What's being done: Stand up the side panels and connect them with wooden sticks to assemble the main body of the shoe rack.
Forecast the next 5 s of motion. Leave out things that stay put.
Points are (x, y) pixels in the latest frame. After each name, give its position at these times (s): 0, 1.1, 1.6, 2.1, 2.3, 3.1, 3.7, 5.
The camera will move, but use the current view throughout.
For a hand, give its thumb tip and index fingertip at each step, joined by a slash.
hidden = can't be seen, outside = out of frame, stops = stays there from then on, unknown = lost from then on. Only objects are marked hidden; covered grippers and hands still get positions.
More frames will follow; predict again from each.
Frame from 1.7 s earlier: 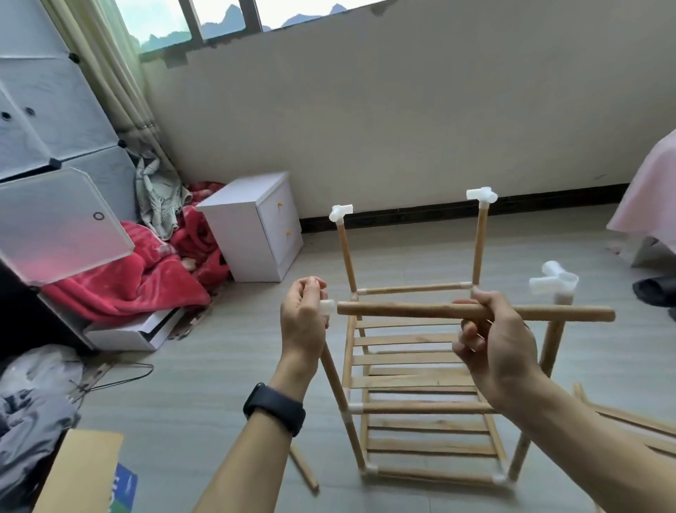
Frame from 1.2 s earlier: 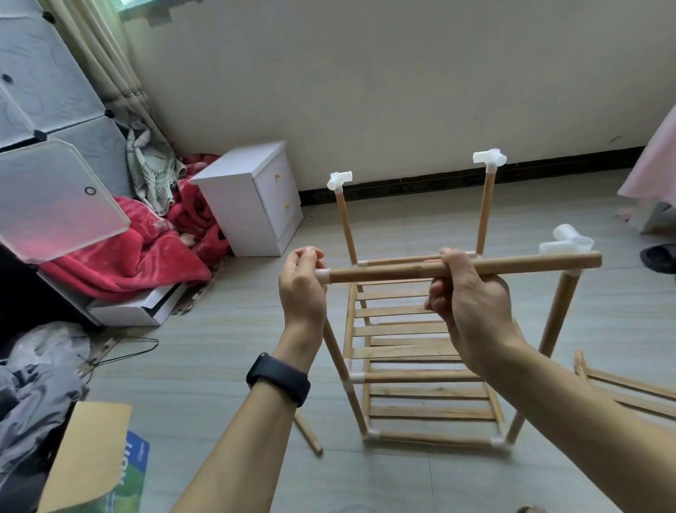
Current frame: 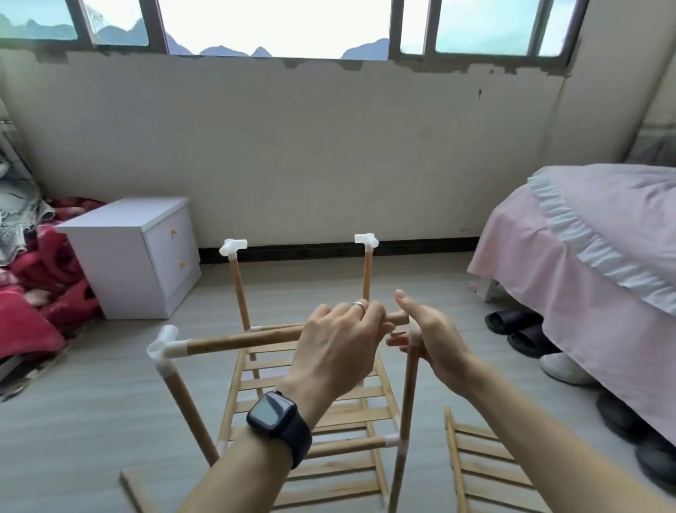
wooden shoe rack frame: (317, 407) (316, 417) (316, 412) (310, 410) (308, 408) (327, 406) (321, 392) (346, 392)
wooden stick: (296, 333) (289, 338) (296, 333) (312, 334) (315, 331) (359, 318) (416, 304) (340, 233)
left hand: (389, 319)/(376, 319) (381, 326)/(366, 326) (379, 324)/(372, 318) (177, 307)/(203, 320) (188, 314)/(196, 321) (248, 328)/(262, 346) (210, 290)/(202, 276) (242, 311)/(245, 321)
right hand: (393, 292)/(382, 318) (391, 313)/(398, 332) (397, 303)/(397, 333) (384, 298)/(376, 312) (391, 302)/(382, 312) (398, 284)/(432, 281) (381, 339)/(394, 300) (448, 313)/(441, 339)

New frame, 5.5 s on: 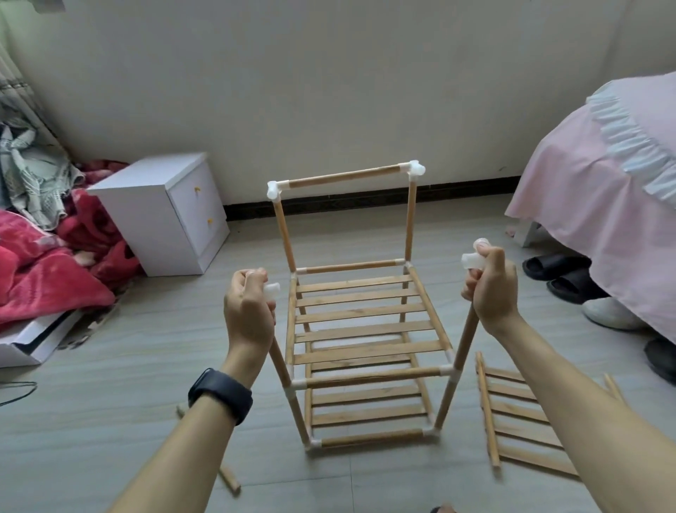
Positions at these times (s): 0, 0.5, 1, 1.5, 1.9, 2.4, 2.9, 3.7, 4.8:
wooden shoe rack frame: (364, 333) (361, 331) (363, 328) (363, 328) (363, 328) (363, 328) (354, 327) (349, 331) (362, 339)
wooden stick: (220, 465) (220, 465) (220, 465) (191, 417) (170, 401) (296, 208) (403, 274) (382, 288) (390, 285)
left hand: (257, 270)/(269, 282) (251, 257)/(270, 278) (238, 448)/(222, 440) (240, 480)/(230, 481) (231, 433)/(233, 428) (211, 235)/(228, 216) (254, 265)/(273, 285) (260, 276)/(270, 289) (266, 269)/(262, 255)
right hand: (481, 246)/(474, 266) (485, 240)/(469, 277) (312, 396)/(330, 355) (293, 394)/(308, 357) (302, 407)/(305, 353) (303, 183)/(300, 209) (402, 258)/(385, 273) (381, 264)/(364, 279) (397, 267)/(379, 288)

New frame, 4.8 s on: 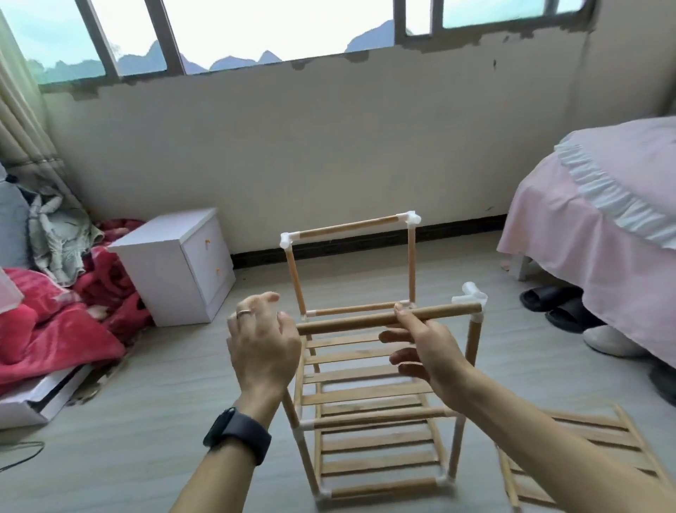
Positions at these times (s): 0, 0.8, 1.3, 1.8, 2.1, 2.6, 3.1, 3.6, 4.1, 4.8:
wooden shoe rack frame: (370, 376) (378, 382) (378, 386) (379, 387) (373, 370) (370, 373) (368, 373) (350, 371) (349, 366) (341, 361)
wooden stick: (389, 318) (357, 321) (354, 320) (354, 321) (370, 319) (369, 319) (363, 321) (338, 318) (324, 311) (323, 308)
left hand: (282, 312)/(278, 300) (441, 314)/(432, 305) (434, 310)/(424, 301) (443, 314)/(435, 304) (346, 296)/(341, 284) (262, 303)/(278, 313) (262, 302)/(277, 311) (236, 311)/(256, 310) (329, 326)/(332, 313) (493, 467)/(495, 446)
right hand: (396, 304)/(382, 324) (458, 283)/(463, 315) (463, 294)/(468, 319) (452, 293)/(455, 323) (457, 292)/(460, 321) (458, 295)/(460, 311) (452, 290)/(454, 310) (421, 287)/(422, 304) (416, 269)/(409, 296) (542, 487)/(557, 476)

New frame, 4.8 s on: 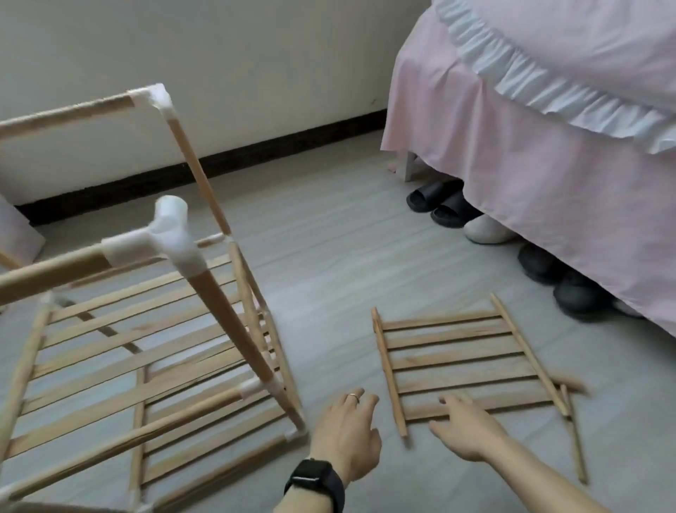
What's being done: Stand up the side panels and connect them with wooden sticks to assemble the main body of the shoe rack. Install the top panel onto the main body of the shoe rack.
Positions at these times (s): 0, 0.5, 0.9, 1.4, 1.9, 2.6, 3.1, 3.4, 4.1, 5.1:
wooden shoe rack frame: (143, 349) (143, 349) (143, 349) (143, 349) (143, 349) (143, 349) (143, 349) (157, 357) (145, 364) (107, 378)
slatted wooden panel: (463, 362) (461, 364) (456, 387) (484, 264) outside outside outside outside (10, 341) outside
left hand: (373, 423)/(376, 392) (373, 435)/(362, 414) (384, 380)/(379, 386) (399, 229)/(390, 204) unknown
right hand: (427, 417)/(441, 395) (434, 418)/(430, 410) (404, 430)/(412, 420) (535, 312)/(564, 324) (319, 87)/(304, 167) (80, 83)/(108, 124) (153, 154)/(155, 183) (162, 178)/(155, 209) (165, 209)/(149, 220) (129, 195)/(183, 231)

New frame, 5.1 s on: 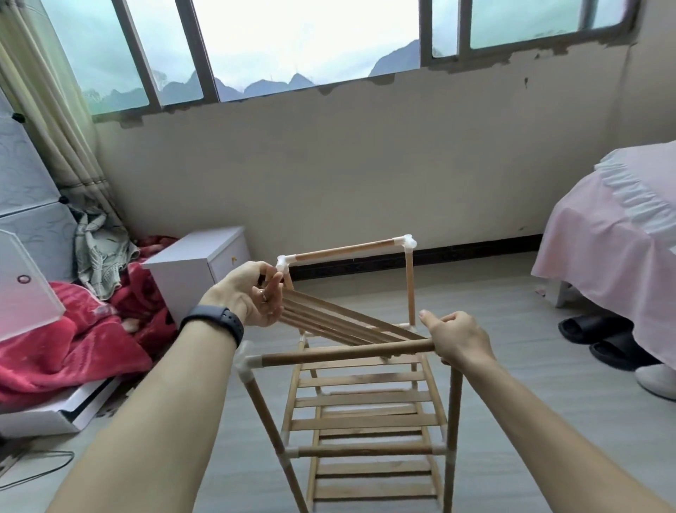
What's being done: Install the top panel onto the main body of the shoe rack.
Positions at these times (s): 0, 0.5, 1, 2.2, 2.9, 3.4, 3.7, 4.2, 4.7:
wooden shoe rack frame: (364, 400) (363, 396) (363, 396) (360, 406) (369, 438) (365, 447) (364, 459) (367, 441) (379, 452)
wooden stick: (345, 250) (345, 250) (345, 250) (345, 250) (384, 257) (396, 261) (398, 263) (410, 275) (434, 285)
wooden stick: (346, 352) (346, 352) (346, 352) (346, 352) (321, 369) (312, 367) (305, 370) (272, 369) (276, 367)
slatted wooden panel: (349, 323) (332, 279) (335, 249) (339, 294) (358, 304) (360, 314) (358, 314) (354, 325) (368, 330)
left hand: (281, 277)/(284, 279) (241, 227)/(253, 235) (235, 273)/(248, 272) (244, 325)/(256, 343) (446, 390)/(416, 381) (422, 387)/(400, 383) (421, 378)/(406, 367) (358, 396)/(342, 398) (342, 395)/(330, 395)
right hand: (424, 307)/(437, 329) (427, 285)/(422, 325) (424, 281)/(424, 292) (430, 300)/(427, 309) (425, 344)/(417, 342) (407, 364)/(403, 361) (403, 368)/(398, 360) (367, 363)/(361, 371) (359, 369)/(353, 380)

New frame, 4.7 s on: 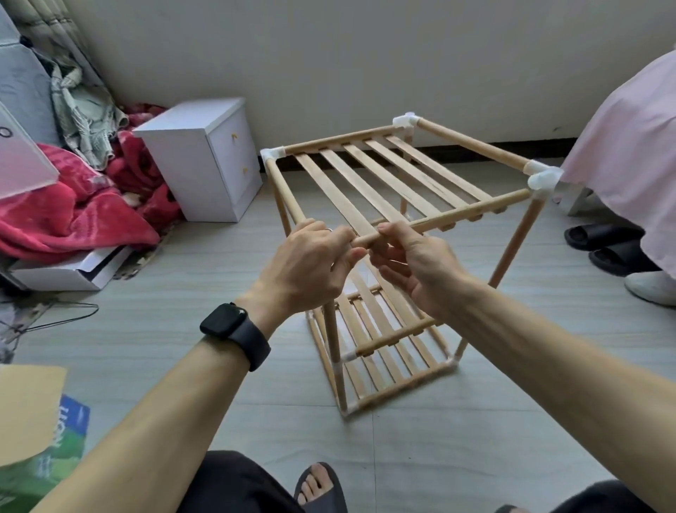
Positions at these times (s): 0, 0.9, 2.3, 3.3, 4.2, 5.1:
wooden shoe rack frame: (386, 307) (395, 302) (373, 292) (368, 294) (370, 296) (365, 303)
wooden stick: (472, 144) (489, 147) (472, 162) stops
wooden stick: (294, 209) (283, 186) (260, 166) stops
slatted wooden panel: (393, 185) (396, 177) (359, 171) (355, 169) stops
left hand: (359, 247)/(346, 249) (323, 188)/(334, 210) (455, 233)/(443, 223) (451, 223)/(437, 214) (433, 212)/(422, 203) (439, 227)/(425, 217)
right hand: (378, 226)/(370, 237) (416, 212)/(408, 219) (503, 213)/(468, 234) (489, 209)/(465, 237) (498, 212)/(472, 226) (473, 214)/(460, 244)

